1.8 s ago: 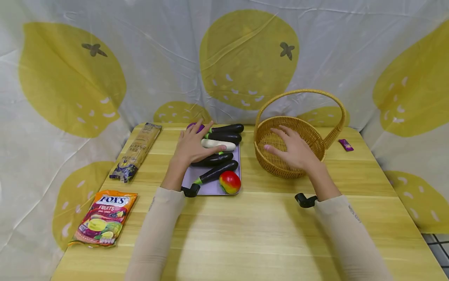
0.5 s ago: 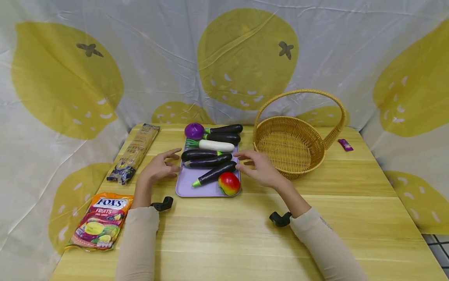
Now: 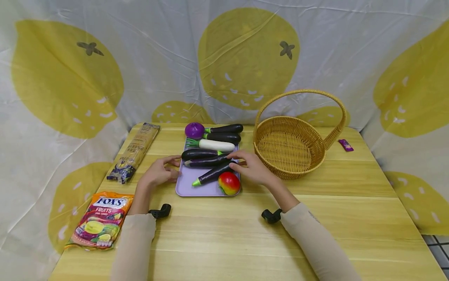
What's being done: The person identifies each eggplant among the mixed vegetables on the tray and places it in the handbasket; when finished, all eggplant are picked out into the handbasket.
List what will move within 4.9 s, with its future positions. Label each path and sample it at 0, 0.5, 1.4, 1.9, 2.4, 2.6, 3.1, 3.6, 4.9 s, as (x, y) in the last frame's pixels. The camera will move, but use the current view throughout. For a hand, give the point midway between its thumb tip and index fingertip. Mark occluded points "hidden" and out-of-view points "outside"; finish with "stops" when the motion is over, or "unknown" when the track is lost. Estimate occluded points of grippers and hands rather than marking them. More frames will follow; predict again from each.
dark eggplant with green stem: (215, 173) (216, 170) (216, 167) (219, 163) (230, 160) (240, 157) (264, 152) (286, 142) (284, 138)
right hand: (224, 162) (223, 165) (223, 167) (227, 164) (240, 161) (249, 158) (273, 154) (294, 144) (290, 135)

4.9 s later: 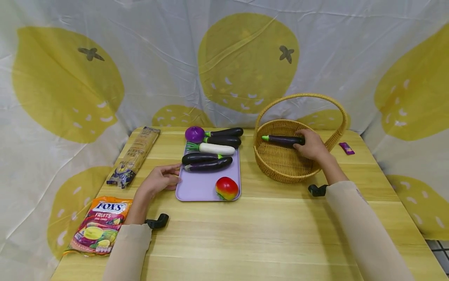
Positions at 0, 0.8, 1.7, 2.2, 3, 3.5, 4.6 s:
right hand: (291, 138) (283, 146) (239, 159) (229, 161) (221, 161) (217, 163) (221, 162)

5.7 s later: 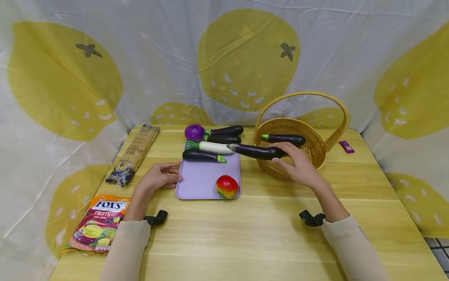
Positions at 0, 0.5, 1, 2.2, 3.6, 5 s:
long purple eggplant with grayish stem: (257, 152) (284, 148) stops
right hand: (267, 153) (294, 150) (293, 144) (289, 144) (242, 154) (210, 157)

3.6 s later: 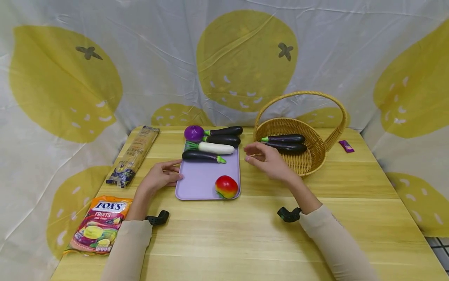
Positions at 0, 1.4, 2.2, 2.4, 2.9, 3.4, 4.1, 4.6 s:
dark eggplant with green stem: (202, 157) (202, 157) (201, 157) (201, 157) (201, 155) (209, 154) (239, 151) (271, 148)
right hand: (240, 154) (209, 157) (202, 158) (202, 158) (203, 156) (212, 154) (243, 151) (275, 150)

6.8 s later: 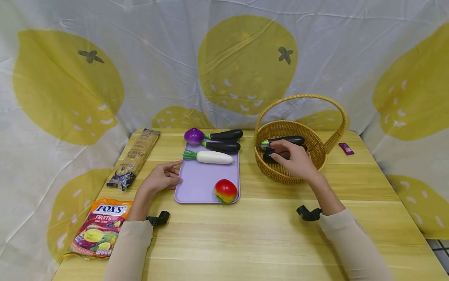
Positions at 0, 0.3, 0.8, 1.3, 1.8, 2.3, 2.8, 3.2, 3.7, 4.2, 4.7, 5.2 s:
dark eggplant with green stem: (222, 147) (222, 147) (222, 147) (222, 147) (221, 144) (220, 144) (218, 146) (217, 146) (217, 148) (228, 151) (255, 147) (279, 152)
right hand: (266, 151) (251, 151) (231, 151) (224, 146) (222, 144) (220, 141) (218, 145) (218, 145) (220, 148) (231, 150) (257, 149) (281, 153)

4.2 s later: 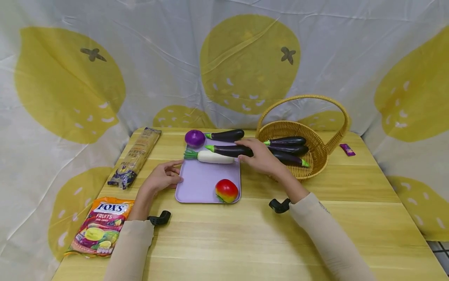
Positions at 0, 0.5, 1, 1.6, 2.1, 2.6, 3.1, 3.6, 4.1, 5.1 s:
dark eggplant with green stem: (232, 151) (259, 147) (283, 152) (288, 159) (288, 167) stops
right hand: (232, 150) (258, 149) (282, 154) (288, 163) (287, 165) (284, 158) (270, 150) (247, 148) (231, 146) (221, 138)

